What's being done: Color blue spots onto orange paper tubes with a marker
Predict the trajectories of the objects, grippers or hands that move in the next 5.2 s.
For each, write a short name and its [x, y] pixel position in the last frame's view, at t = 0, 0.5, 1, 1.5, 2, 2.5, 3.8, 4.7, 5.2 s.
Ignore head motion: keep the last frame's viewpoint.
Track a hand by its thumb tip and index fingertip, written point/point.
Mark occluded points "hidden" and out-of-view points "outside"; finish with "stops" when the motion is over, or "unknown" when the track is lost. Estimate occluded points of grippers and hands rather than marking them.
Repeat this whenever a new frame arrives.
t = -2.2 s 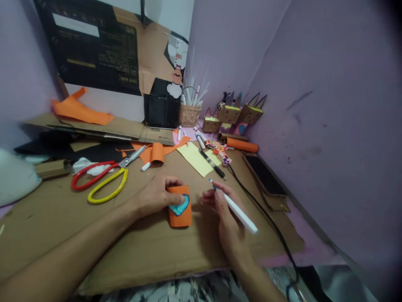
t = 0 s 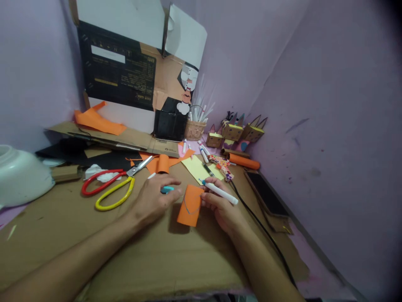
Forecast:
white marker with blue tip: [219, 191] [216, 197] [228, 220] [221, 234] [220, 233] [221, 229] [225, 223] stops
left hand: [183, 191]/[184, 185] [191, 211]/[189, 214] [192, 211]/[186, 219] [188, 215]/[183, 224] [189, 215]/[184, 225] [190, 214]/[185, 225] [191, 212]/[182, 223] stops
right hand: [202, 196]/[207, 183] [198, 194]/[204, 184] [206, 209]/[201, 208] [198, 220]/[197, 218] [198, 218]/[197, 217] [200, 215]/[199, 216] [204, 209]/[203, 214] [204, 210]/[204, 216] [203, 211]/[203, 218]

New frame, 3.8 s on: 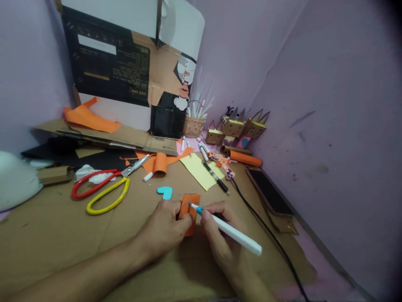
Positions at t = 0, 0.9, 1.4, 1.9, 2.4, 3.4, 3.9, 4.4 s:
white marker with blue tip: [226, 227] [226, 227] [226, 226] [234, 228] [229, 230] [233, 225] [234, 210] [200, 195]
flattened orange paper tube: [189, 214] [189, 214] [188, 214] [189, 213] [191, 214] [190, 214] [188, 206] [146, 164]
left hand: [190, 214]/[180, 227] [191, 213]/[179, 225] [192, 213]/[180, 224] [199, 212]/[187, 221] [198, 213]/[184, 223] [199, 212]/[185, 223] [197, 207]/[193, 213] [141, 162]/[154, 158]
right hand: [204, 212]/[202, 217] [204, 213]/[203, 219] [203, 214]/[203, 221] [210, 211]/[209, 216] [206, 215]/[206, 220] [212, 208]/[209, 216] [215, 197]/[215, 188] [185, 198]/[188, 180]

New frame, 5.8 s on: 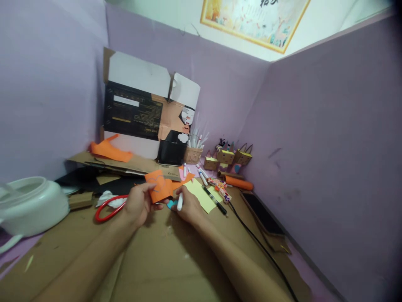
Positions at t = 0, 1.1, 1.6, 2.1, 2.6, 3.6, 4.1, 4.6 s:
white marker with blue tip: [180, 201] [305, 261] [281, 208] [213, 206] [230, 203] [214, 226] [214, 224] [222, 220]
flattened orange paper tube: [160, 186] [160, 191] [169, 197] [191, 220] stops
blue heart cutout: [171, 204] hidden hidden hidden [302, 255] stops
left hand: [156, 186]/[164, 181] [161, 192]/[166, 188] [170, 206]/[173, 198] [186, 234]/[194, 222] [197, 228]/[193, 226] [207, 227]/[201, 229] [207, 226]/[201, 227] [203, 232]/[198, 228]
right hand: [173, 207]/[176, 195] [308, 255]/[293, 248] [256, 198]/[263, 197] [199, 211]/[202, 199] [216, 192]/[212, 189] [197, 217]/[196, 219] [199, 216]/[198, 217] [206, 208]/[206, 211]

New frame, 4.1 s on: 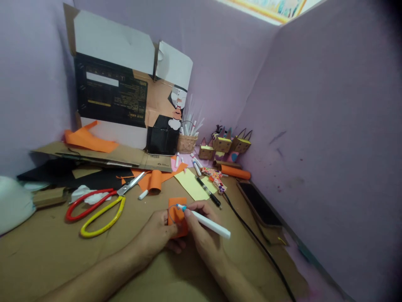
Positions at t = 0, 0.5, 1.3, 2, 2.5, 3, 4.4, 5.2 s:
white marker with blue tip: [204, 221] [213, 216] [202, 223] [200, 227] [200, 226] [201, 227] [203, 223] [202, 227]
left hand: [195, 224]/[190, 223] [191, 231]/[187, 224] [196, 229]/[188, 223] [196, 229]/[192, 227] [195, 231]/[193, 228] [196, 230]/[192, 230] [198, 230]/[190, 228] [198, 228]/[191, 231]
right hand: [186, 212]/[185, 213] [195, 203]/[196, 205] [186, 215]/[183, 216] [183, 219]/[180, 221] [184, 218]/[180, 219] [184, 220]/[181, 219] [188, 215]/[185, 214] [185, 220]/[183, 223]

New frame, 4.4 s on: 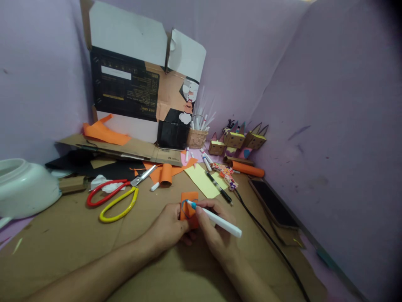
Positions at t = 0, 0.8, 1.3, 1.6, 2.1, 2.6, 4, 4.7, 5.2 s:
right hand: [199, 208]/[196, 207] [196, 213]/[194, 216] [198, 210]/[195, 212] [198, 208]/[195, 207] [197, 212]/[194, 214] [200, 207]/[197, 207] [198, 210]/[195, 212] [201, 207]/[198, 208] [199, 209]/[197, 211]

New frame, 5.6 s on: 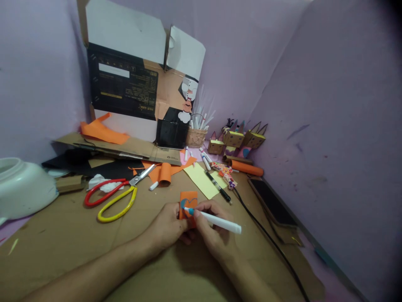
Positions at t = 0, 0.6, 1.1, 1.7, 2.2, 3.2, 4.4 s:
right hand: [196, 212]/[194, 216] [200, 207]/[197, 208] [196, 212]/[193, 215] [200, 207]/[197, 208] [197, 211]/[195, 215] [200, 206]/[197, 208] [201, 205]/[199, 208]

